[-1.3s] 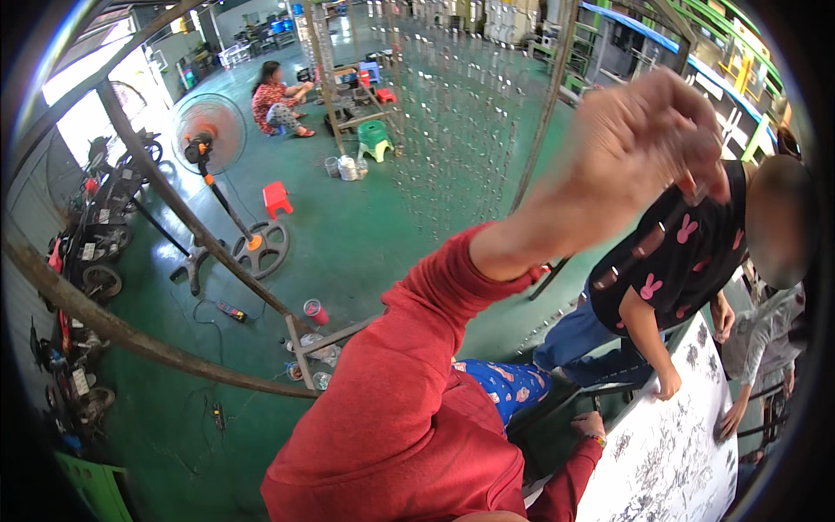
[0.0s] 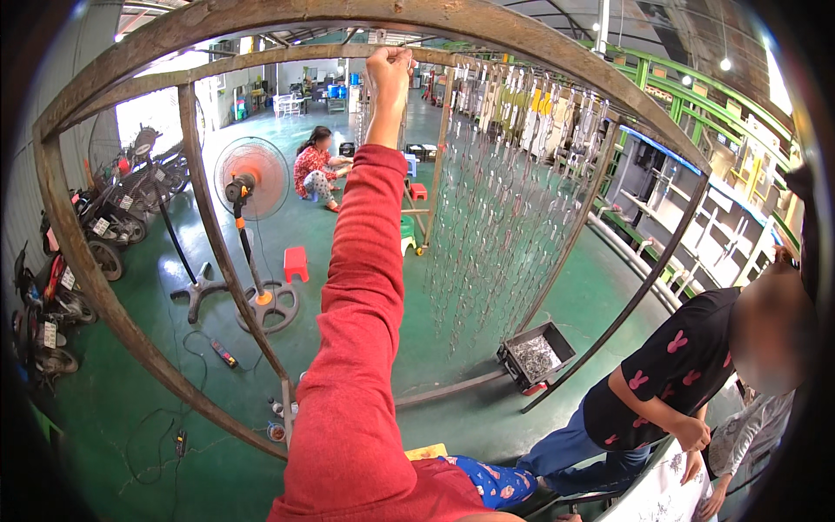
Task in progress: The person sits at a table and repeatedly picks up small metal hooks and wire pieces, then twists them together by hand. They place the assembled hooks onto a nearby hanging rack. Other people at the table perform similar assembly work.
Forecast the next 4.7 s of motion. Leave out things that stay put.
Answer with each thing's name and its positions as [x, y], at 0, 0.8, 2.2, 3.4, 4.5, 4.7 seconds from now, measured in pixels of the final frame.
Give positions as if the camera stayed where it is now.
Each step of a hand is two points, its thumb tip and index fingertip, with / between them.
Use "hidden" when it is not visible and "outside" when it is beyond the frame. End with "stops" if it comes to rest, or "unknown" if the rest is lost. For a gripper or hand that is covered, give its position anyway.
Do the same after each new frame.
left hand: [410, 51]/[407, 54] [368, 119]/[357, 114] outside outside outside outside

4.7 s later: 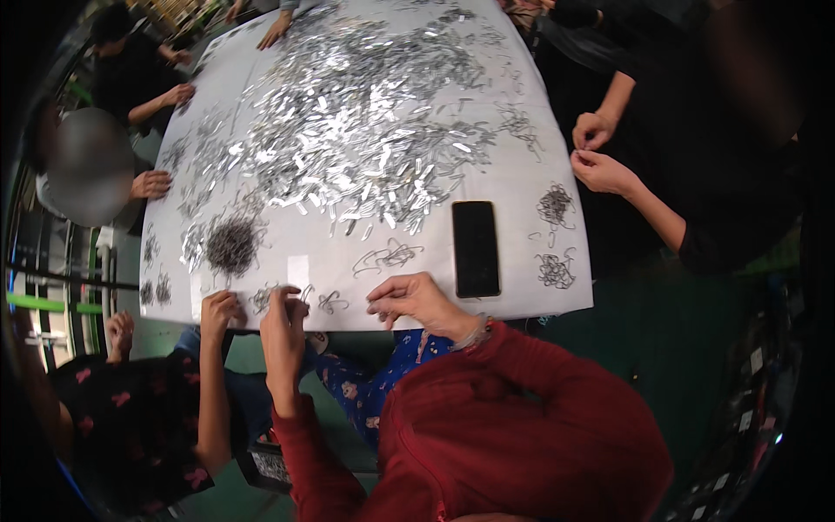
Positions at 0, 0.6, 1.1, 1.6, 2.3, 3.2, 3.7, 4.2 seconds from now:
small flat metal piece: [370, 304] [354, 299] [352, 307] [358, 334] [372, 347] [366, 347] [357, 345] [332, 271]
bent wire hook: [300, 294] [347, 298] [347, 303] [361, 332] [374, 344] [367, 344] [358, 342] [330, 271]
small flat metal piece: hidden hidden hidden hidden [412, 221] [369, 340] [360, 336] [330, 265]
left hand: [300, 306]/[298, 294] [351, 306]/[348, 303] [337, 311]/[338, 307] [353, 335]/[352, 333] [374, 347]/[366, 345] [369, 354]/[365, 350] [360, 353]/[356, 350] [263, 267]/[260, 267]
right hand: [375, 306]/[367, 299] [364, 304]/[353, 288] [370, 318]/[359, 292] [509, 267]/[500, 255] [423, 224]/[411, 221] [373, 342]/[362, 331] [366, 342]/[357, 331] [335, 268]/[328, 257]

